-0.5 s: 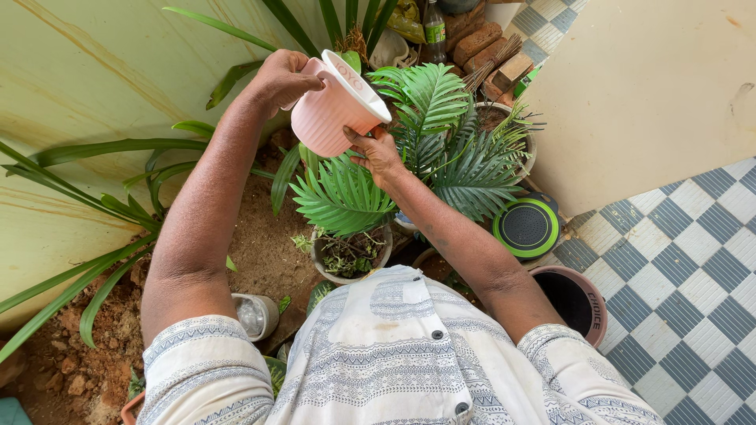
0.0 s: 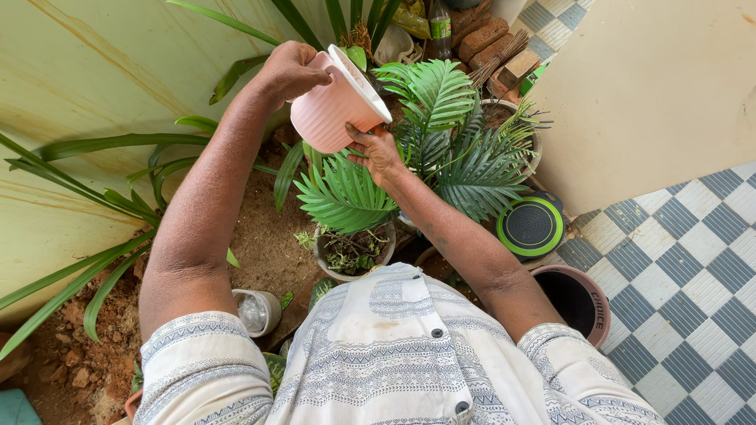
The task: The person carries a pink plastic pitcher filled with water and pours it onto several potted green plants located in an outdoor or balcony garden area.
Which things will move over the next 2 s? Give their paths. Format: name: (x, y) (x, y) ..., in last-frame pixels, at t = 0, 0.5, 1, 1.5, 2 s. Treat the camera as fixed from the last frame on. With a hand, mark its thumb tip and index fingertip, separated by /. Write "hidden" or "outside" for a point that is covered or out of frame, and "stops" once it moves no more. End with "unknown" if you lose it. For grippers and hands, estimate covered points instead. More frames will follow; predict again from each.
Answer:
left hand: (325, 82)/(323, 73) (331, 81)/(325, 75) (342, 77)/(334, 71) (347, 79)/(340, 74) (344, 83)/(340, 78)

